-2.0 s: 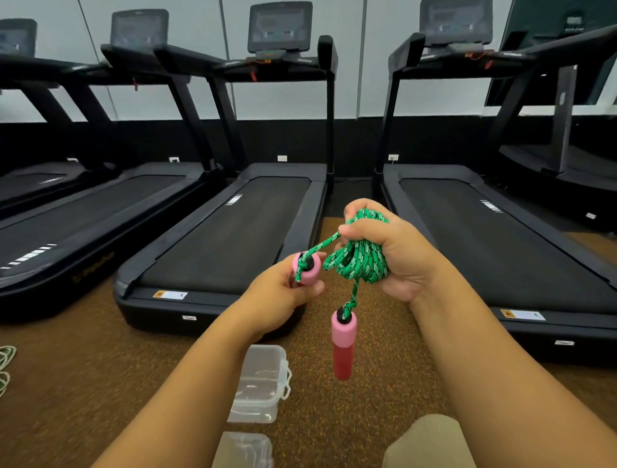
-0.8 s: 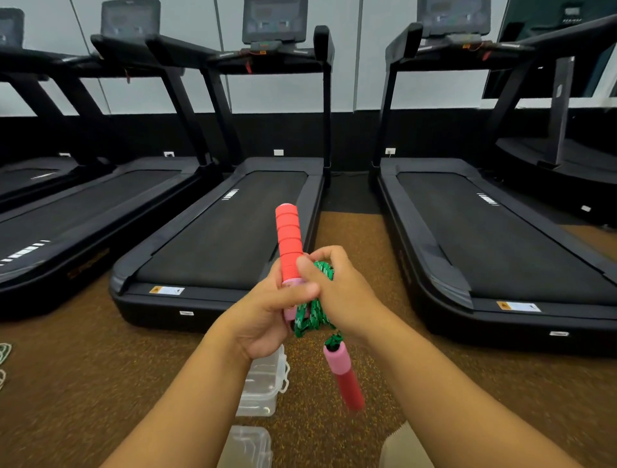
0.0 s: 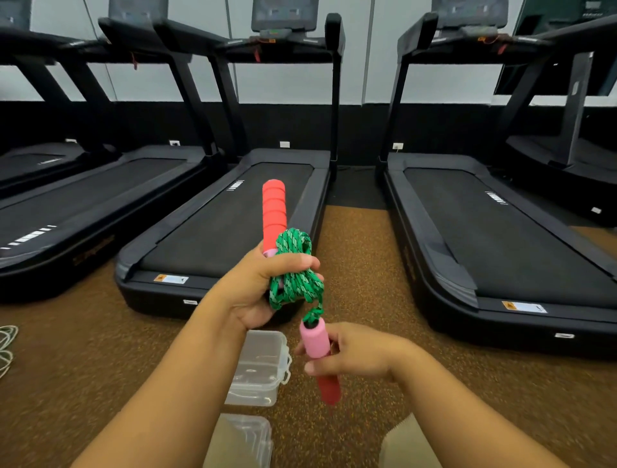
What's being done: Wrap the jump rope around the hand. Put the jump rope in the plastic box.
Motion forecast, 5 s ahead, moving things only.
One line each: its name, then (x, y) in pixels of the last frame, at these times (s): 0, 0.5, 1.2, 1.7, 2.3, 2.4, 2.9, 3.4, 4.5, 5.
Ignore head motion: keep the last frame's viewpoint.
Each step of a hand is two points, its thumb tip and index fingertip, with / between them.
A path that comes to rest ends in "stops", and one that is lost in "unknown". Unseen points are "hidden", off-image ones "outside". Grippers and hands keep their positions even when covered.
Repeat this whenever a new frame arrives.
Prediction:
green jump rope with red and pink handles: (294, 273) (273, 312) (229, 305) (231, 325) (236, 335) (238, 332) (253, 357) (271, 375) (289, 391) (289, 394)
clear plastic box: (253, 368) (253, 368) (253, 368) (253, 368) (253, 359) (255, 358) (272, 366) (289, 377) stops
left hand: (311, 272)/(307, 251) (287, 320)/(281, 295) (239, 298)/(234, 289) (240, 311)/(233, 311) (246, 321)/(238, 324) (250, 317)/(243, 320) (264, 347)/(254, 347) (283, 368)/(274, 364) (286, 384)/(289, 381) (227, 396)/(230, 395)
right hand: (304, 368)/(295, 348) (307, 297)/(289, 264) (234, 282)/(231, 272) (249, 303)/(238, 307) (281, 378)/(274, 375) (285, 378)/(274, 373) (287, 405)/(275, 396) (292, 367)/(286, 366) (295, 388)/(290, 377) (276, 426)/(268, 419)

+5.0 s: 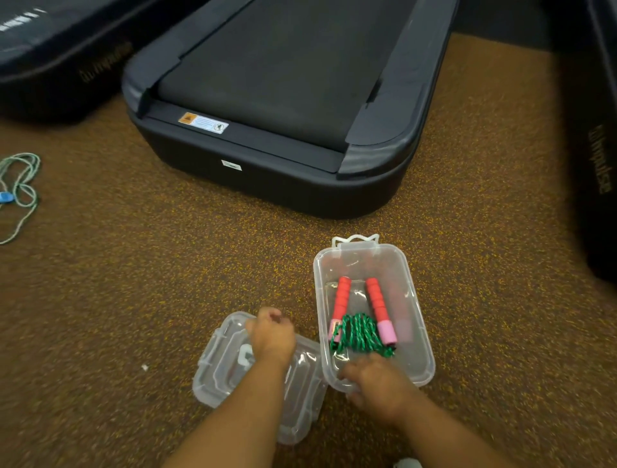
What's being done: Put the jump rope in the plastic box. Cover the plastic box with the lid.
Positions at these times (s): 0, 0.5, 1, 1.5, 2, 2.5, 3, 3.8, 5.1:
green jump rope with red and pink handles: (361, 323) (361, 323) (361, 323) (361, 323) (361, 323) (361, 323) (362, 319) (347, 316) (352, 322)
clear plastic box: (372, 315) (372, 315) (372, 315) (372, 315) (372, 315) (372, 315) (370, 324) (350, 320) (355, 325)
clear plastic lid with white handle: (261, 375) (261, 375) (242, 317) (301, 261) (376, 308) (372, 319) (372, 317) (353, 315) (357, 321)
left hand: (278, 318)/(282, 315) (280, 344)/(274, 350) (242, 316)/(234, 301) (310, 258)/(289, 204) (368, 283)/(362, 257) (331, 306)/(318, 289) (331, 308)/(333, 306) (339, 342)/(342, 340) (312, 329)/(273, 307)
right hand: (347, 387)/(335, 369) (346, 386)/(334, 368) (336, 377)/(332, 354) (348, 310)/(352, 294) (409, 354)/(413, 333) (415, 366)/(417, 344) (428, 370)/(424, 347) (428, 331)/(424, 306) (412, 347)/(430, 336)

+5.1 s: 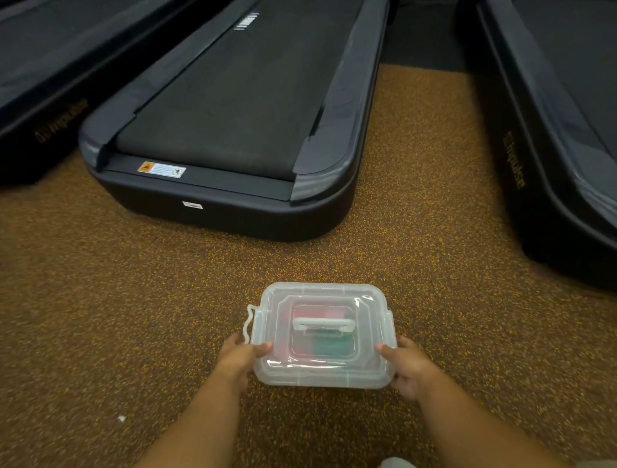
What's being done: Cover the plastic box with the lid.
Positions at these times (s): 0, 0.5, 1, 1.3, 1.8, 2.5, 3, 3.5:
green jump rope with red and pink handles: (324, 336) (323, 338) (323, 338) (323, 339) (323, 339) (324, 332) (323, 320) (326, 295)
clear plastic box: (323, 338) (324, 339) (325, 339) (325, 339) (323, 340) (325, 333) (325, 316) (326, 287)
clear plastic lid with white handle: (323, 333) (325, 335) (325, 335) (325, 335) (323, 334) (325, 328) (325, 313) (326, 287)
left hand: (281, 347)/(245, 334) (267, 344)/(260, 335) (265, 343)/(256, 336) (264, 344)/(254, 335) (264, 343)/(252, 334) (268, 333)/(258, 318) (271, 318)/(263, 305) (273, 292)/(272, 290)
right hand: (375, 349)/(392, 336) (374, 352)/(395, 336) (373, 355)/(373, 350) (372, 356)/(380, 346) (372, 348)/(390, 339) (379, 345)/(393, 338) (380, 333)/(397, 319) (372, 308)/(390, 290)

